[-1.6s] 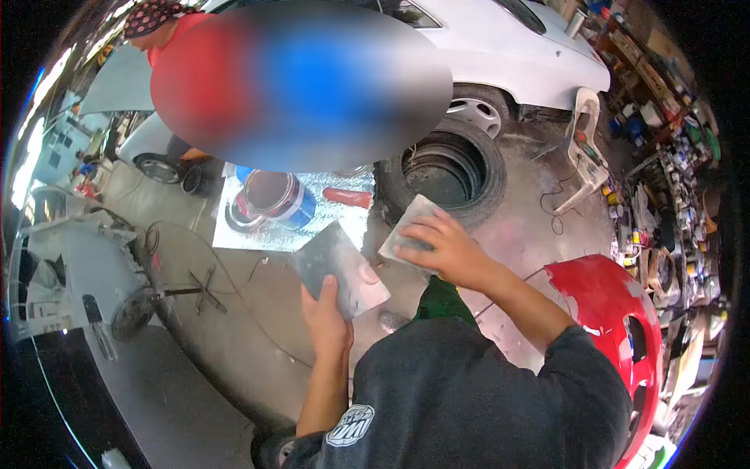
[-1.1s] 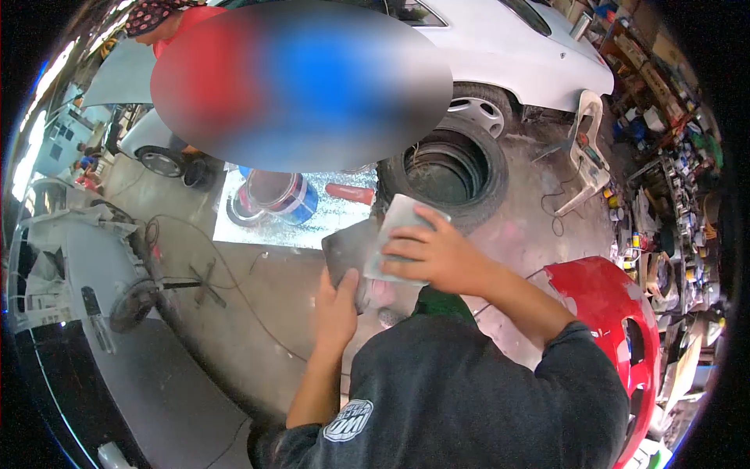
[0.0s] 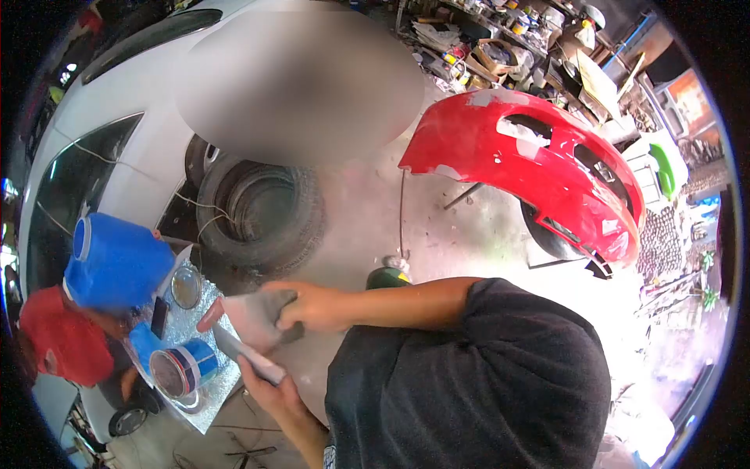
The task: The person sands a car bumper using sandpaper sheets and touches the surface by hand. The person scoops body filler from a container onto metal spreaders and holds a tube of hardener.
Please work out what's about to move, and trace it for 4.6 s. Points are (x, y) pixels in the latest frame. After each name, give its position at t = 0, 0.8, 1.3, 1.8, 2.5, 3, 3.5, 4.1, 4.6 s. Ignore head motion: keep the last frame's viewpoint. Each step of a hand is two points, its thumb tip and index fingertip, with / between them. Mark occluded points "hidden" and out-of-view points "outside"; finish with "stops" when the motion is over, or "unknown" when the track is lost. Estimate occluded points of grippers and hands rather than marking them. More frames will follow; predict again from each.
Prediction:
large dark metal spreader with pink filler: (246, 355) (321, 259) (343, 229) (366, 237) (413, 253) (415, 254) (407, 231) (384, 236) (377, 215)
smaller light metal spreader: (260, 318) (397, 222) (408, 218) (433, 214) (423, 184) (422, 205) (457, 158) (420, 163) (450, 233)
left hand: (236, 361)/(241, 347) (310, 270)/(290, 261) (355, 239)/(319, 247) (378, 249)/(368, 242) (410, 255)/(387, 248) (415, 257)/(393, 249) (406, 235)/(386, 227) (384, 239)/(367, 236) (394, 227)/(362, 227)
right hand: (283, 328)/(256, 304) (416, 225)/(389, 225) (436, 241)/(414, 253) (456, 234)/(443, 239) (415, 163)/(404, 163) (414, 193)/(395, 182) (467, 151)/(448, 131) (454, 184)/(430, 182) (460, 234)/(440, 240)

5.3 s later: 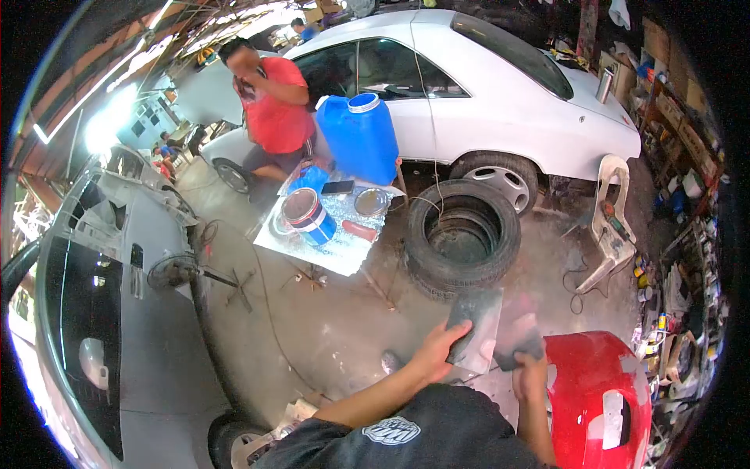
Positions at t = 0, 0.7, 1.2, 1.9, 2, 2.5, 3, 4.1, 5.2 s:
large dark metal spreader with pink filler: (475, 329) (481, 325) (491, 309) (490, 243) (516, 228) (627, 178) (675, 191) hidden (708, 308)
smaller light metal spreader: (518, 340) (519, 362) (516, 344) (528, 307) (551, 287) (649, 214) (665, 249) (708, 327) (704, 272)
left hand: (467, 323)/(472, 317) (471, 322)/(476, 320) (485, 307)/(487, 302) (487, 238)/(487, 235) (514, 224)/(511, 220) (627, 179)/(621, 171) (677, 187)/(672, 190) unknown
right hand: (515, 360)/(518, 343) (512, 375)/(520, 349) (499, 364)/(500, 338) (518, 321)/(532, 299) (542, 307)/(550, 283) (642, 225)/(643, 208) (659, 254)/(668, 244) (709, 326)/(707, 340) (704, 274)/(707, 279)

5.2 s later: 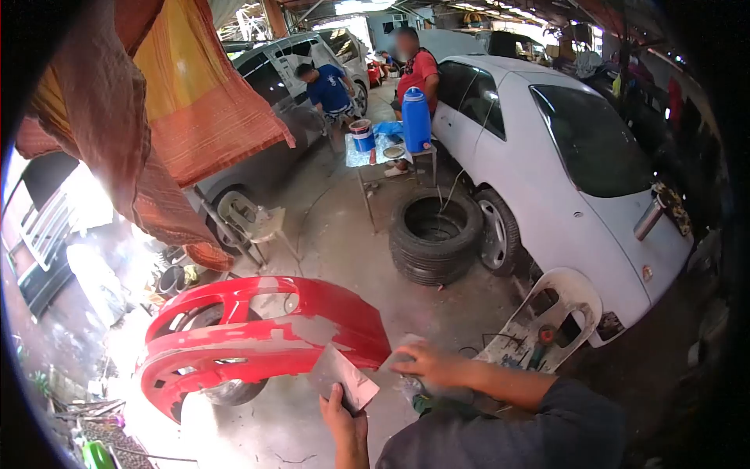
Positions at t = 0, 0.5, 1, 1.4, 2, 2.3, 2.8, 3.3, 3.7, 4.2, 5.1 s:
large dark metal spreader with pink filler: (343, 379) (330, 382) (330, 398) (317, 428) (370, 423) (382, 412) (374, 420) (361, 408) (369, 410) (337, 432) (216, 436)
smaller light metal spreader: (404, 356) (370, 375) (382, 405) (409, 403) (511, 404) (495, 408) (407, 381) (444, 390) (423, 409) (384, 428) (286, 388)
left hand: (338, 385)/(330, 373) (329, 393)/(321, 382) (330, 409)/(323, 397) (310, 437)/(303, 423) (356, 427)/(361, 416) (372, 417)/(371, 407) (367, 424)/(369, 414) (349, 413)/(352, 403) (367, 418)/(354, 405) (338, 440)/(327, 430) (211, 444)/(208, 439)
right hand: (410, 373)/(391, 366) (381, 400)/(361, 397) (399, 427)/(372, 429) (416, 407)/(394, 405) (516, 407)/(517, 403) (508, 417)/(505, 413) (417, 384)/(404, 369) (452, 400)/(440, 385) (426, 427)/(402, 424) (400, 450)/(380, 453) (300, 391)/(279, 393)

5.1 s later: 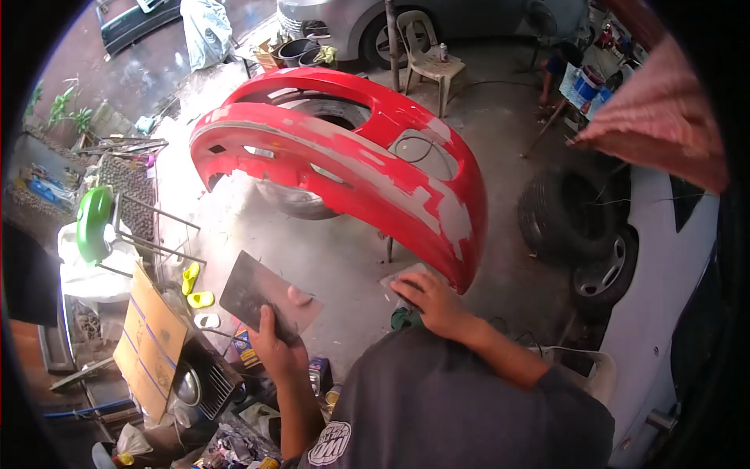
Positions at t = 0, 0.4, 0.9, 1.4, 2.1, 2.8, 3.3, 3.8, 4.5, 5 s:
large dark metal spreader with pink filler: (270, 299) (278, 217) (286, 119) (280, 121) (239, 89) (261, 89) stops
smaller light metal spreader: (407, 285) (409, 186) (334, 150) (307, 151) (321, 232) (312, 161) (315, 158) (309, 155) (293, 156) (265, 157)
left hand: (258, 311)/(253, 294) (276, 225)/(265, 213) (282, 129)/(283, 118) (272, 131)/(276, 121) (226, 88)/(237, 82) (252, 85)/(266, 82) stops
right hand: (419, 300)/(395, 287) (413, 208)/(386, 187) (321, 174)/(309, 153) (298, 172)/(287, 150) (319, 240)/(335, 228) (303, 175)/(317, 160) (307, 173)/(320, 155) (300, 171)/(313, 154) (286, 167)/(297, 154) (257, 170)/(265, 152)

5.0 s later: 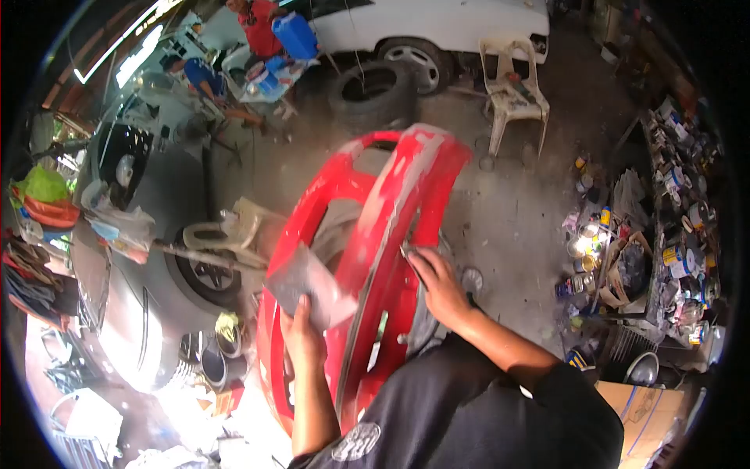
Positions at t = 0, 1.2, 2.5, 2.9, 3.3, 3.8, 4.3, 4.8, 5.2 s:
large dark metal spreader with pink filler: (311, 288) (303, 309) (306, 309) (364, 320) (385, 345) (289, 356) (294, 357) stops
smaller light metal spreader: (414, 265) (392, 250) (384, 293) (449, 307) (452, 358) (388, 285) (379, 313) (375, 320) (367, 344)
left hand: (304, 298)/(296, 282) (294, 315)/(288, 300) (299, 316)/(293, 301) (361, 333)/(350, 318) (388, 363)/(370, 345) (278, 362)/(274, 344) (283, 365)/(281, 345) stops
right hand: (428, 283)/(411, 258) (406, 265)/(391, 243) (384, 310)/(371, 289) (460, 329)/(440, 316) (459, 382)/(440, 374) (400, 301)/(388, 277) (392, 324)/(376, 303) (387, 335)/(375, 314) (379, 358)/(365, 340)

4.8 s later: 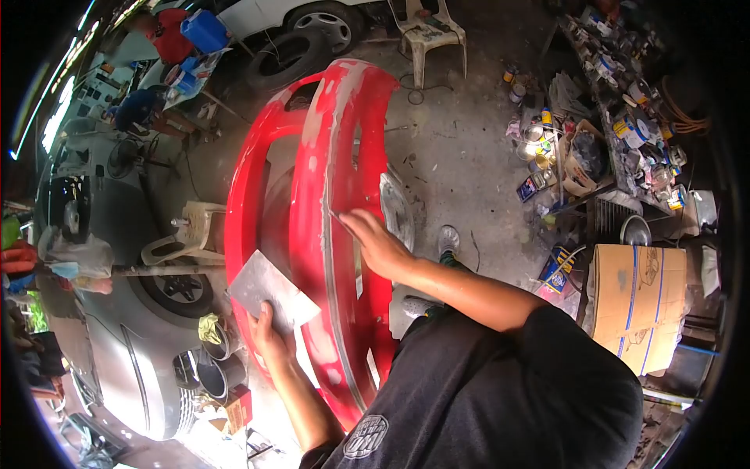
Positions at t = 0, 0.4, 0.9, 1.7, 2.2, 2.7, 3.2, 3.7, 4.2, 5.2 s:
large dark metal spreader with pink filler: (273, 293) (274, 292) (279, 289) (291, 241) (382, 238) (380, 241) (280, 266) (268, 305) (272, 305) (274, 305)
smaller light metal spreader: (346, 224) (346, 254) (365, 266) (377, 253) (448, 210) (433, 283) (390, 275) (339, 194) (348, 244) (345, 211)
left hand: (263, 305)/(255, 287) (265, 305)/(257, 286) (271, 301)/(265, 284) (280, 255)/(278, 238) (368, 245)/(374, 225) (372, 247)/(370, 229) (275, 283)/(261, 267) (258, 316)/(254, 296) (262, 315)/(258, 296) (265, 315)/(260, 295)
right hand: (364, 239)/(343, 215) (365, 269)/(342, 248) (384, 278)/(358, 263) (401, 286)/(366, 272) (455, 236)/(452, 198) (445, 294)/(420, 288) (413, 284)/(378, 281) (357, 212)/(336, 187) (366, 260)/(343, 237) (365, 232)/(345, 205)

